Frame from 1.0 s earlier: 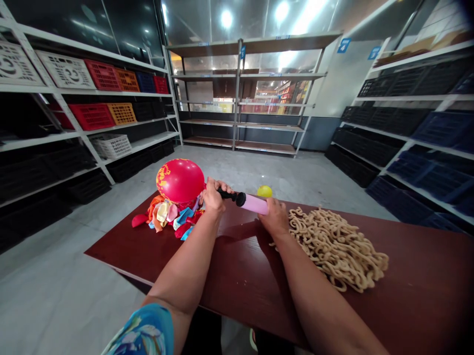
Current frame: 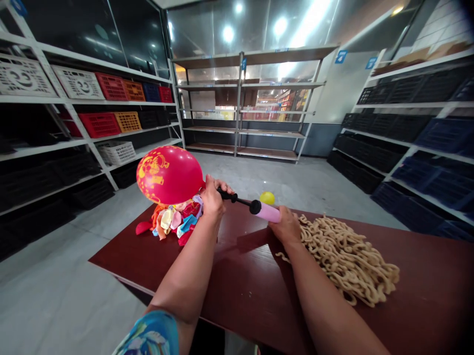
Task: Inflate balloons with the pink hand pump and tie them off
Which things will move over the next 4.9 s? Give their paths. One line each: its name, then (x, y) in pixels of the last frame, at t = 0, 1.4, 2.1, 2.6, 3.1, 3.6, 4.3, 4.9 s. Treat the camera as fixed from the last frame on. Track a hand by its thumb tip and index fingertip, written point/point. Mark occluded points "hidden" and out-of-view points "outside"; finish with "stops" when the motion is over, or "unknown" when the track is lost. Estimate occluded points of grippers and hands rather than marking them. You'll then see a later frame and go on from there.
pink hand pump: (263, 210) (259, 207) (260, 209) (258, 208) (254, 209) (256, 208) (253, 207) (253, 210)
pinkish-red balloon with gold print: (170, 176) (198, 160) (182, 170) (177, 162) (188, 161) (165, 161) (182, 170) (191, 175)
left hand: (209, 173)/(217, 188) (230, 173)/(237, 188) (218, 172)/(224, 186) (214, 171)/(219, 185) (221, 174)/(227, 188) (205, 169)/(210, 183) (217, 174)/(222, 188) (221, 181)/(226, 192)

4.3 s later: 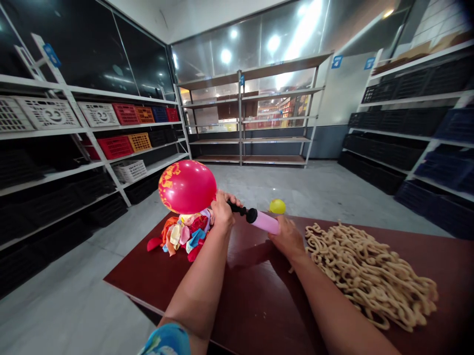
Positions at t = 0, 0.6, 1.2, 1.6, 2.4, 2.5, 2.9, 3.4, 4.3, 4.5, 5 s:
pink hand pump: (260, 219) (260, 221) (295, 238) (298, 241) (269, 249) stops
pinkish-red balloon with gold print: (187, 186) (197, 189) (209, 200) (188, 201) (243, 190) (249, 189) (258, 191) (283, 189) (273, 186) (273, 186) (269, 184)
left hand: (221, 187)/(227, 201) (226, 193)/(232, 204) (242, 204)/(244, 211) (222, 198)/(231, 203) unknown
right hand: (275, 230)/(275, 223) (274, 232)/(277, 224) (259, 227)/(259, 214) (261, 234)/(262, 229) (267, 222)/(266, 224) (267, 221)/(266, 218) (266, 225)/(263, 219) (278, 217)/(274, 216) (343, 240)/(344, 241) (387, 273)/(380, 267) (348, 225)/(348, 227)

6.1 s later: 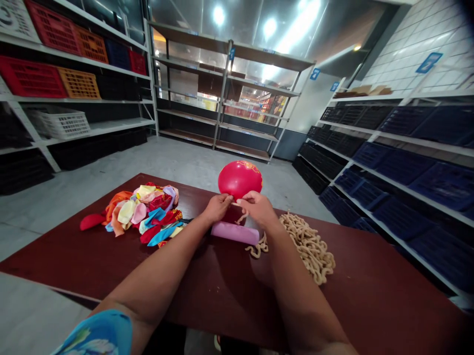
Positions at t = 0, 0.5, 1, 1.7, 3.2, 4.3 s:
pinkish-red balloon with gold print: (240, 180) (263, 189) (227, 173) (260, 179) (232, 181) (229, 180)
short piece of beige cord: (240, 210) (230, 199) (221, 193) (229, 195) stops
left hand: (234, 196)/(231, 207) (240, 206)/(236, 210) (226, 194)/(225, 195) (232, 193)/(231, 198) (225, 193)/(226, 201) (229, 192)/(229, 204)
right hand: (238, 201)/(241, 202) (224, 185)/(222, 181) (235, 187)/(233, 198) (233, 197)/(228, 197) (229, 198)/(228, 197) (230, 197)/(232, 197)

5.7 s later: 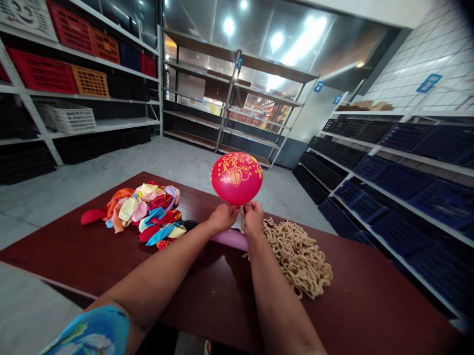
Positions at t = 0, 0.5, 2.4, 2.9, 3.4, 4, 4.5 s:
pink hand pump: (229, 238) (229, 238) (229, 238) (229, 238) (223, 236) (230, 210) (226, 212)
red balloon with gold print: hidden hidden (191, 200) (215, 199) (194, 186) (166, 185) (171, 187)
right hand: (245, 202)/(247, 204) (247, 201)/(250, 206) (196, 187)/(198, 188) (223, 202)/(218, 201) (223, 241)/(225, 220) (238, 225)/(240, 216) (234, 226)/(237, 216)

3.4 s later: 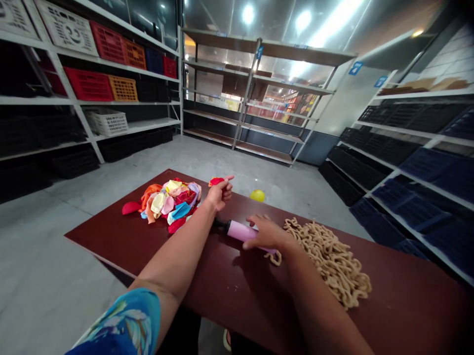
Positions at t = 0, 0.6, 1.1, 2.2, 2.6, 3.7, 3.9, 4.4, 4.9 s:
pink hand pump: (244, 233) (250, 208) (246, 209) (247, 205) (246, 206) (256, 206) (247, 204) (256, 207) (244, 205)
red balloon with gold print: (216, 182) (190, 180) (194, 183) (201, 186) (207, 189) (187, 178) (193, 175) (181, 171) (191, 173)
left hand: (230, 181)/(234, 178) (202, 172)/(204, 169) (204, 174)/(206, 171) (218, 175)/(207, 175) (223, 179)/(220, 181) (202, 165)/(210, 180) (212, 167)/(218, 183) (198, 163)/(208, 178) (212, 167)/(219, 183)
right hand: (244, 238)/(246, 218) (260, 223)/(262, 214) (256, 224)/(259, 214) (255, 221)/(260, 211) (254, 221)/(259, 211) (271, 214)/(271, 209) (260, 216)/(262, 209) (266, 219)/(268, 210) (254, 219)/(258, 212)

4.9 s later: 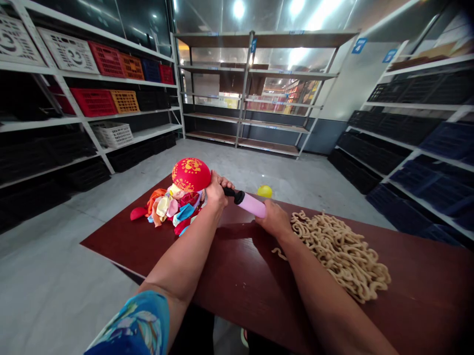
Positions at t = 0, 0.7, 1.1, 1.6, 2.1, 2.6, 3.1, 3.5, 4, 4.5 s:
pink hand pump: (248, 202) (259, 202) (253, 201) (259, 203) (257, 202) (255, 203) (261, 202) (254, 202) (260, 202) (250, 202)
red balloon with gold print: (191, 176) (188, 180) (190, 175) (187, 178) (180, 174) (187, 177) (169, 174) (184, 175) (171, 173) (187, 173)
left hand: (211, 168)/(219, 183) (209, 170)/(217, 185) (212, 169)/(218, 184) (211, 170)/(217, 184) (205, 167)/(213, 182) (213, 171)/(219, 185) (199, 166)/(205, 180) (212, 170)/(217, 185) (202, 167)/(208, 181) (215, 171)/(221, 186)
right hand: (259, 216)/(263, 208) (274, 209)/(275, 204) (269, 209)/(270, 203) (274, 211)/(275, 205) (272, 211)/(273, 204) (270, 211)/(271, 205) (275, 210)/(276, 204) (267, 213)/(269, 206) (273, 212)/(275, 205) (263, 215)/(266, 205)

